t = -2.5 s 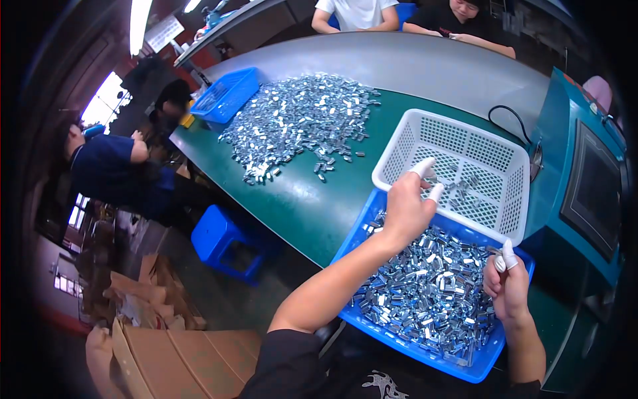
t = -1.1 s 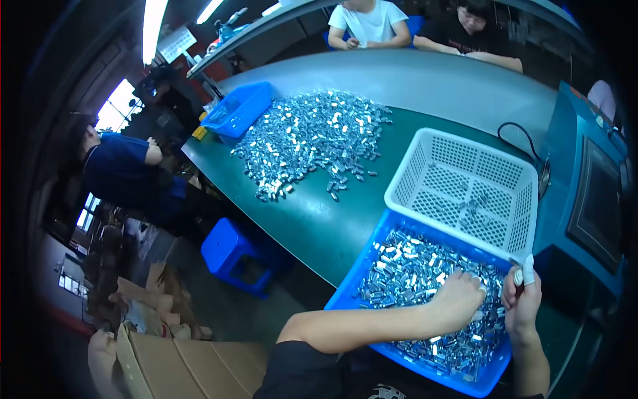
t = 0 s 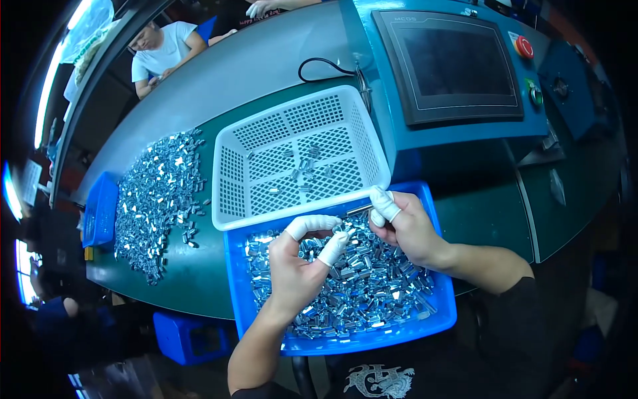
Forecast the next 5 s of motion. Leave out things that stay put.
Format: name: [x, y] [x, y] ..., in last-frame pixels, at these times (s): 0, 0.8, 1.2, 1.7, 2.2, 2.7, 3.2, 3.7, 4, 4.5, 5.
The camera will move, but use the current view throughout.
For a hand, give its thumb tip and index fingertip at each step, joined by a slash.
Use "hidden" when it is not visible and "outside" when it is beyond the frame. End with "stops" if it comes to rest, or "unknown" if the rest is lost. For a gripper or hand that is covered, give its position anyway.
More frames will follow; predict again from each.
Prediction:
thin metal gauge rod: [360, 209] [374, 205] hidden hidden hidden hidden [354, 210] [353, 221] [349, 231] [352, 229] [353, 234]
small silver coupling nut: [338, 229] hidden hidden hidden hidden [347, 249] hidden hidden hidden hidden hidden
left hand: [341, 239]/[331, 228] [351, 234]/[341, 227] [362, 235]/[354, 234] [352, 223]/[343, 237] [343, 250]/[338, 231] [358, 254]/[348, 233] [300, 216]/[294, 203] [334, 247]/[330, 237] [332, 243]/[327, 229] [336, 248]/[334, 234] [338, 246]/[341, 234]
right hand: [374, 194]/[376, 225] [389, 190]/[389, 208] [386, 193]/[384, 209] [390, 184]/[383, 203] [351, 222]/[344, 247] [353, 223]/[360, 257] [368, 193]/[372, 222] [365, 201]/[368, 230] [359, 217]/[365, 239] [363, 214]/[367, 237] [359, 225]/[365, 245]

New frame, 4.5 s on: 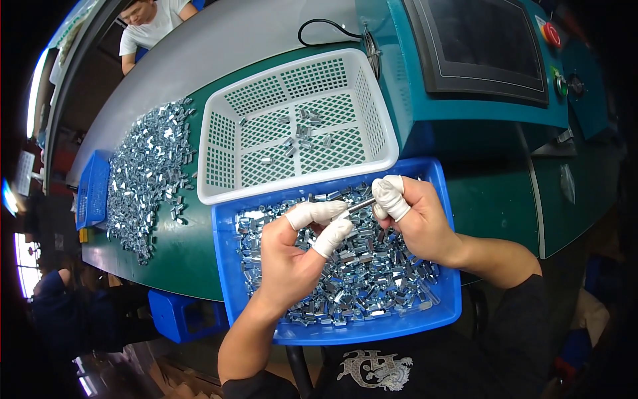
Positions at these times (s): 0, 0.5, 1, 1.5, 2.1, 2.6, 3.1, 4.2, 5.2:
thin metal gauge rod: [362, 205] [363, 211] [364, 216] [366, 208] [367, 198] [365, 201] [365, 202] [359, 212] [375, 211]
small silver coupling nut: [341, 215] [347, 214] [355, 223] hidden hidden hidden hidden hidden hidden
small silver coupling nut: hidden hidden hidden hidden hidden hidden hidden [344, 218] [367, 216]
left hand: [342, 226]/[341, 210] [345, 224]/[348, 210] [359, 233]/[351, 215] [352, 226]/[344, 205] [299, 177]/[285, 170] [288, 180]/[278, 179] [312, 214]/[289, 221] [345, 227]/[346, 208] [360, 213]/[359, 227]
right hand: [377, 188]/[378, 215] [370, 201]/[376, 224] [365, 194]/[378, 232] [370, 188]/[388, 230] [381, 171]/[390, 213] [379, 175]/[386, 213] [378, 177]/[387, 214] [370, 201]/[375, 224] [379, 196]/[387, 225]

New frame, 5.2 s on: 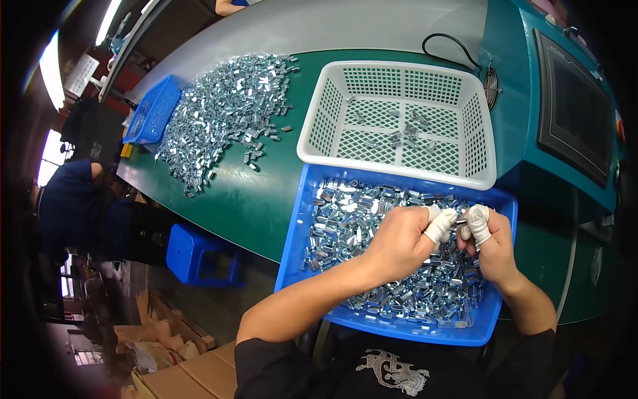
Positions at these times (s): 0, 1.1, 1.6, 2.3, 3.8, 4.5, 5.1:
small silver coupling nut: hidden hidden hidden [445, 213] [457, 221] [455, 229] hidden
left hand: [450, 219]/[441, 231] [424, 245]/[416, 232] [432, 240]/[431, 225] [445, 222]/[445, 208] [447, 228]/[446, 228] [457, 235]/[458, 220] [395, 167]/[385, 147]

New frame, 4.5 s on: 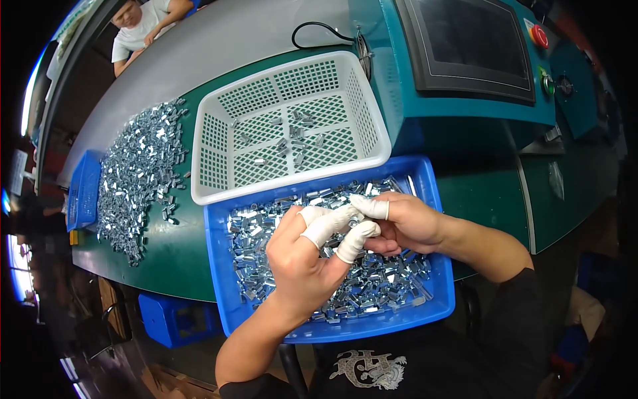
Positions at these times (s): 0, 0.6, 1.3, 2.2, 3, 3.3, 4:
thin metal gauge rod: [365, 204] [360, 203] [359, 206] [356, 210] [361, 208] [363, 210] [372, 187]
left hand: [361, 226]/[353, 212] [284, 179]/[268, 164] [298, 196]/[282, 195] [314, 207]/[301, 199] [344, 223]/[346, 205] [353, 226]/[352, 210] [329, 210]/[326, 198]
right hand: [359, 192]/[370, 232] [373, 177]/[378, 211] [372, 181]/[376, 213] [369, 182]/[378, 218] [370, 193]/[373, 215] [369, 195]/[373, 225] [387, 169]/[385, 204]

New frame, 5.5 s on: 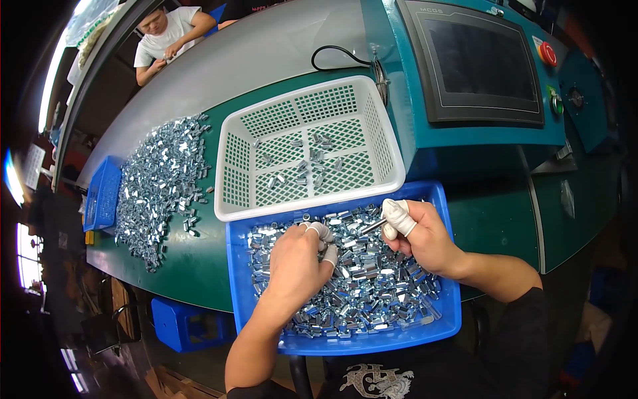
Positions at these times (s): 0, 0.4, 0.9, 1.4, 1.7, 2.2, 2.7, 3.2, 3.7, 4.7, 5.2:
thin metal gauge rod: [373, 227] [373, 226] [368, 231] [371, 238] [372, 241] [375, 236] [382, 235] [380, 233] [376, 236] [369, 241] [369, 241]
small silver coupling nut: hidden [347, 241] [352, 237] [359, 242] [364, 245] [369, 242] [374, 238] [369, 238] [364, 250] hidden hidden
left hand: [331, 249]/[325, 240] [352, 250]/[340, 240] [353, 248]/[352, 234] [356, 253]/[358, 240] [362, 254]/[361, 240] [357, 240]/[361, 241] [368, 245]/[376, 249] [372, 249]/[368, 237] [369, 258]/[365, 241] [272, 191]/[260, 175] [350, 248]/[342, 224]
right hand: [388, 205]/[390, 237] [387, 204]/[392, 238] [382, 213]/[387, 242] [378, 228]/[375, 243] [378, 232]/[375, 250] [385, 218]/[388, 245] [386, 225]/[386, 244] [387, 220]/[389, 244] [378, 231]/[383, 264] [380, 215]/[391, 246] unknown

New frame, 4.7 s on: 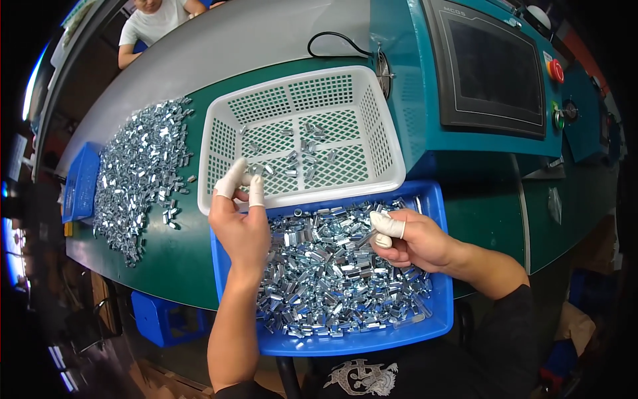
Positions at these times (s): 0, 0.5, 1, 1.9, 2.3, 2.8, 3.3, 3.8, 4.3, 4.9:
thin metal gauge rod: [366, 238] [366, 239] [366, 240] [353, 217] [360, 217] [357, 226] [359, 228] [363, 231] [363, 225] [367, 224]
small silver coupling nut: hidden hidden hidden [334, 222] [342, 227] [341, 232] [346, 234] [352, 236] [351, 229] [355, 231]
left hand: [264, 182]/[252, 165] [343, 244]/[336, 219] [339, 232]/[336, 225] [327, 226]/[329, 207] [335, 239]/[336, 219] [333, 239]/[337, 223] [338, 240]/[345, 227] [345, 239]/[354, 230] [342, 234]/[351, 222] [348, 243]/[350, 230]

